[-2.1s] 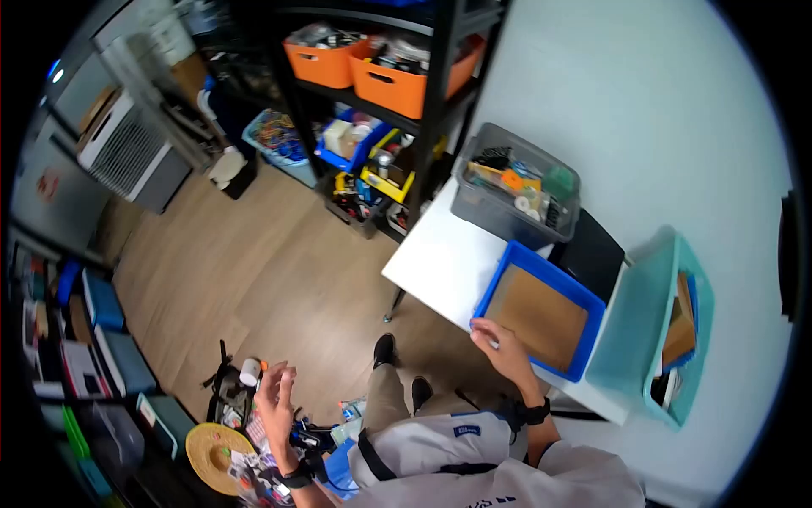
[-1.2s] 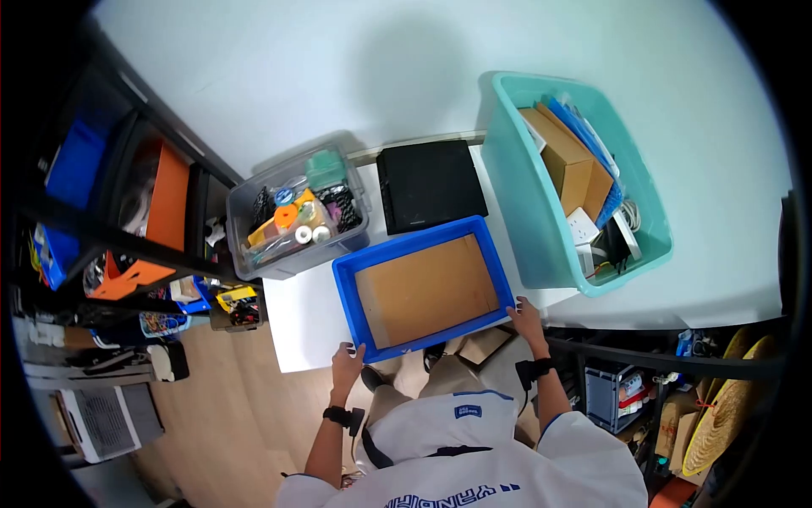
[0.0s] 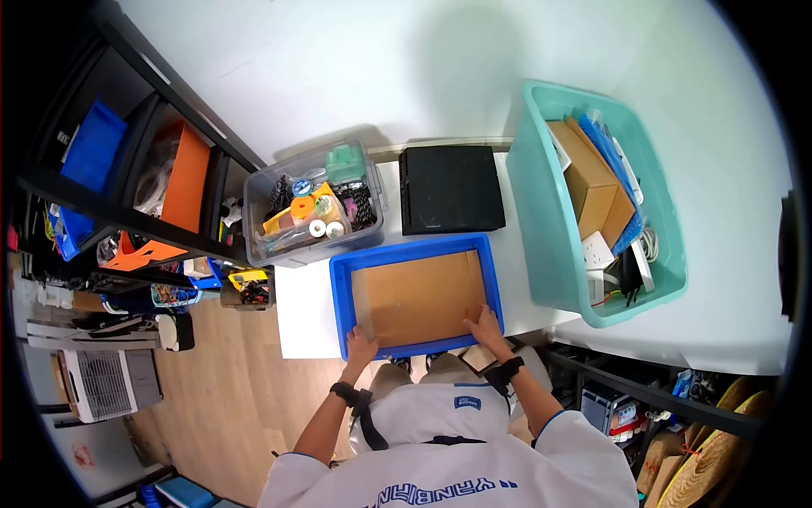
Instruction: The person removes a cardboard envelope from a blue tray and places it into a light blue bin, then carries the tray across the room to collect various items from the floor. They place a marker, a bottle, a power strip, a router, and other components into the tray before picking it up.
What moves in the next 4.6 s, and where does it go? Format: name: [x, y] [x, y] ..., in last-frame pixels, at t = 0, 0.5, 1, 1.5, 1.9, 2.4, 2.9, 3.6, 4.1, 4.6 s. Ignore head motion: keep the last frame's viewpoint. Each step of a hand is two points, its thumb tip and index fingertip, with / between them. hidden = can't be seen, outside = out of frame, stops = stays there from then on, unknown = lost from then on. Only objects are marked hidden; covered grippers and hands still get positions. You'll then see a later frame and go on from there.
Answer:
brown cardboard envelope: [417, 298] [421, 298] [413, 300] [350, 322] [322, 323] [380, 318] [475, 315] [657, 251] [658, 265] [657, 238]
left hand: [377, 334]/[356, 322] [376, 329]/[366, 327] [355, 325]/[350, 328] [318, 375]/[313, 376] [243, 388]/[251, 359] [294, 347]/[291, 315] [376, 325]/[363, 281] [602, 246]/[604, 207] [613, 214]/[617, 180] [613, 210]/[627, 180]
right hand: [463, 318]/[479, 300] [458, 316]/[480, 299] [463, 315]/[480, 301] [434, 298]/[429, 300] [418, 307]/[413, 298] [475, 344]/[478, 337] [566, 375]/[566, 354] [683, 337]/[685, 331] [668, 338]/[685, 311] [655, 337]/[673, 313]

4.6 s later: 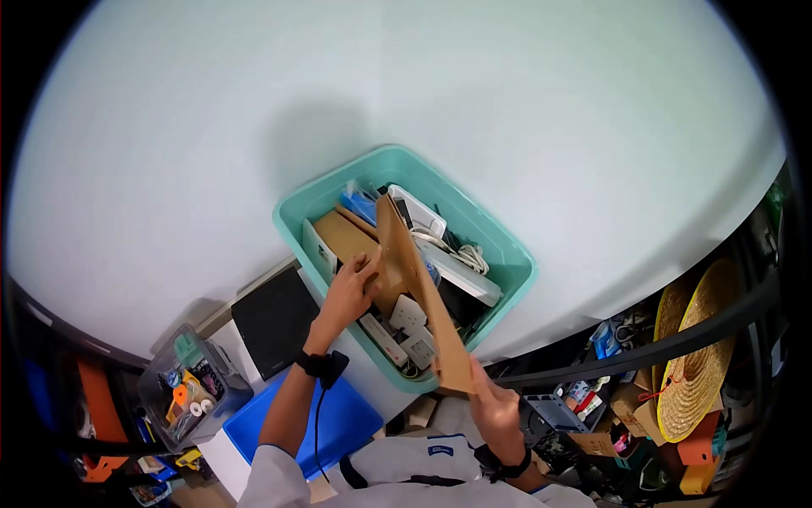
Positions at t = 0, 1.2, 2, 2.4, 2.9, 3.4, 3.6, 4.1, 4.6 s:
brown cardboard envelope: [421, 290] [378, 239] [376, 236] [381, 242] stops
right hand: [475, 381]/[474, 353] [419, 286]/[422, 288] [414, 290]/[416, 290] [421, 289]/[431, 290] [405, 255]/[399, 248] [414, 264]/[413, 264] [416, 264]/[414, 263] [416, 268]/[412, 262] [345, 427]/[331, 408]

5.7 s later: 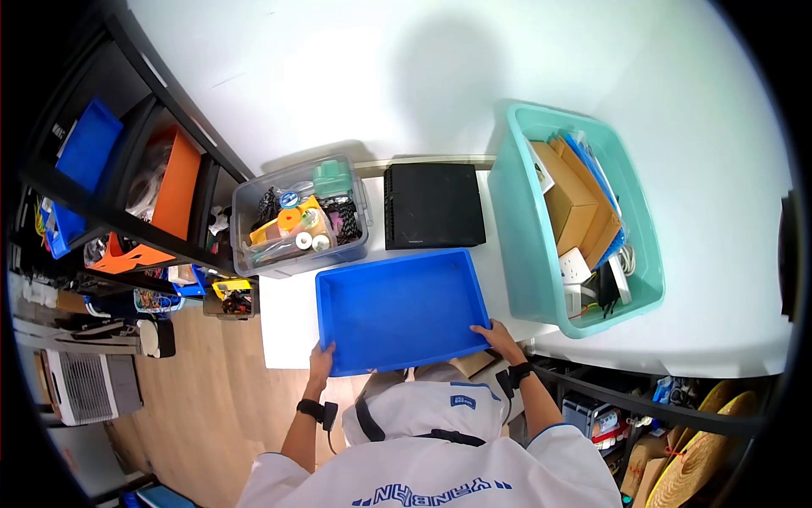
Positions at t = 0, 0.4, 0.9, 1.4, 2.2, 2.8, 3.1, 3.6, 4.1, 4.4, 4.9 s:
blue plastic tray: [401, 311] [407, 323] [378, 343] [293, 401] [209, 457] [176, 470] [164, 489] [151, 495] outside outside outside
left hand: [332, 339]/[331, 334] [344, 362]/[349, 361] [317, 402]/[313, 398] [271, 463]/[273, 456] outside/[253, 506] outside/[219, 507] outside outside outside outside outside
right hand: [471, 324]/[479, 322] [478, 329]/[482, 317] [462, 342]/[460, 328] [368, 367]/[364, 356] [207, 403]/[206, 398] [161, 424]/[162, 421] [143, 445]/[145, 443] [127, 459]/[128, 459] [141, 495]/[143, 495] outside outside

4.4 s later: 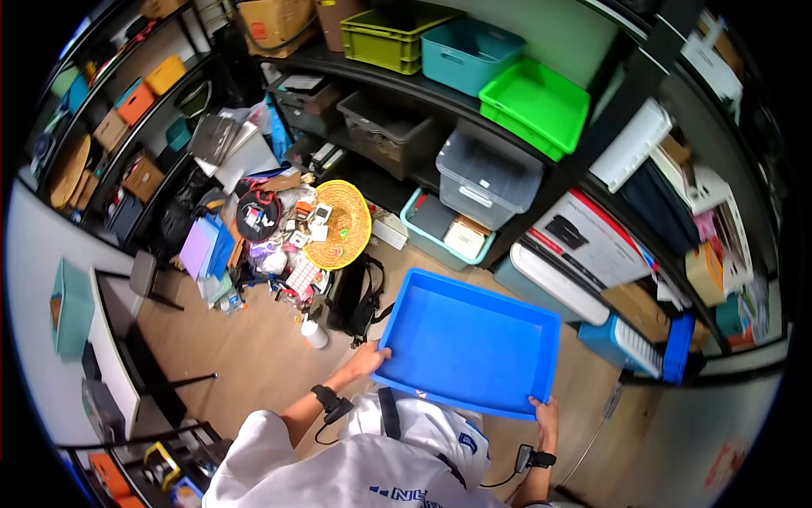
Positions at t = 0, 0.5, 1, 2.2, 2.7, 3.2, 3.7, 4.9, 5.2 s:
blue plastic tray: [468, 343] [456, 334] [435, 385] [411, 340] stops
left hand: [389, 349]/[385, 351] [406, 397]/[403, 402] [411, 450]/[408, 455] [396, 373]/[393, 376] [398, 371]/[391, 375] [381, 410]/[380, 413] [332, 386]/[332, 387] [282, 329]/[281, 329] [294, 298]/[291, 300]
right hand: [531, 395]/[533, 387] [530, 315]/[525, 308] [489, 343]/[486, 338] [445, 320]/[445, 317] [445, 322]/[446, 316] [464, 317]/[466, 313] [426, 301]/[428, 297] [358, 275]/[362, 269] [337, 261]/[337, 256]

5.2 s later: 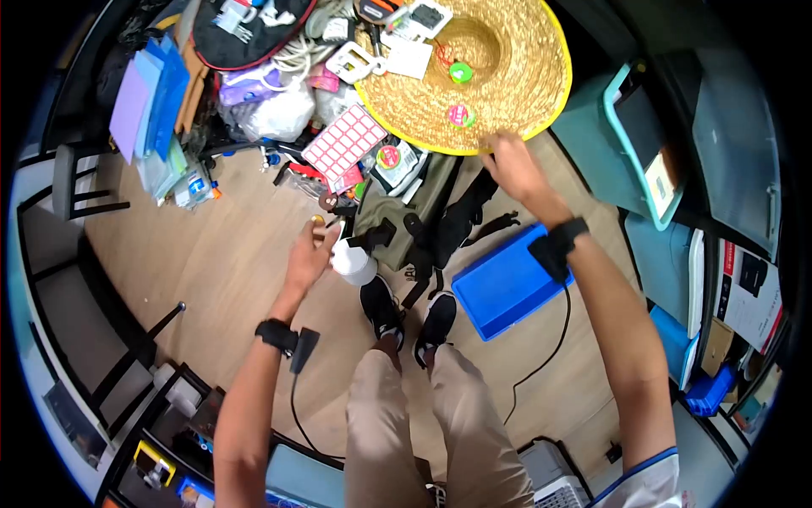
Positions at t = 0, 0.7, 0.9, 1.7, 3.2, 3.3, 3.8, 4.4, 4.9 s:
yellow-rimmed straw hat: [464, 63] [464, 63] [464, 63] [464, 63] [464, 63] [464, 63] [464, 63] [450, 36] [386, 36]
black packet with white label: [396, 166] [393, 179] [396, 238] [511, 275] stops
round pink and green toy: [388, 156] [380, 171] [377, 231] [512, 277] stops
round pink and green toy: [461, 116] [471, 207] [473, 233] [534, 279] stops
small white card: [411, 192] [411, 192] [411, 192] [411, 192] [482, 277] [498, 287] stops
left hand: [336, 225]/[322, 220] [398, 169]/[387, 170] [405, 232]/[394, 220] [485, 243]/[473, 239] [450, 272]/[446, 242] [444, 267]/[437, 242] [392, 263]/[384, 251] [322, 327]/[321, 313] [329, 258]/[288, 190]
right hand: [485, 151]/[485, 137] [446, 173]/[445, 150] [477, 237]/[486, 215] [546, 310]/[546, 307] [505, 276]/[508, 274] [516, 287]/[520, 283] [537, 170]/[549, 159] [515, 76]/[531, 76] [299, 95]/[319, 58]

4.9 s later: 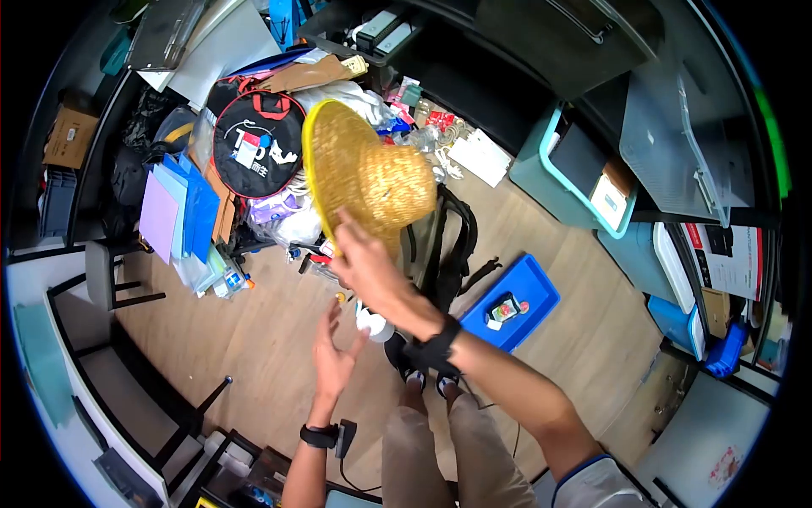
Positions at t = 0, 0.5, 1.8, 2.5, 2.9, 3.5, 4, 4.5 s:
yellow-rimmed straw hat: [365, 180] [310, 221] [290, 253] stops
olive and black backpack: [434, 254] [434, 254] [419, 259] [423, 264] [423, 277] [410, 318] [405, 326] [397, 446]
left hand: [363, 328]/[335, 296] [256, 278]/[253, 276] [364, 358]/[354, 348] [370, 372]/[364, 362] [368, 384]/[364, 374] [402, 337]/[418, 342] [401, 354]/[410, 352] outside
right hand: [335, 256]/[339, 232] [354, 330]/[348, 302] [455, 238]/[471, 221] [477, 248]/[483, 256] [474, 286]/[486, 257] [407, 388]/[421, 360] [478, 370]/[491, 356] [495, 461]/[500, 423]

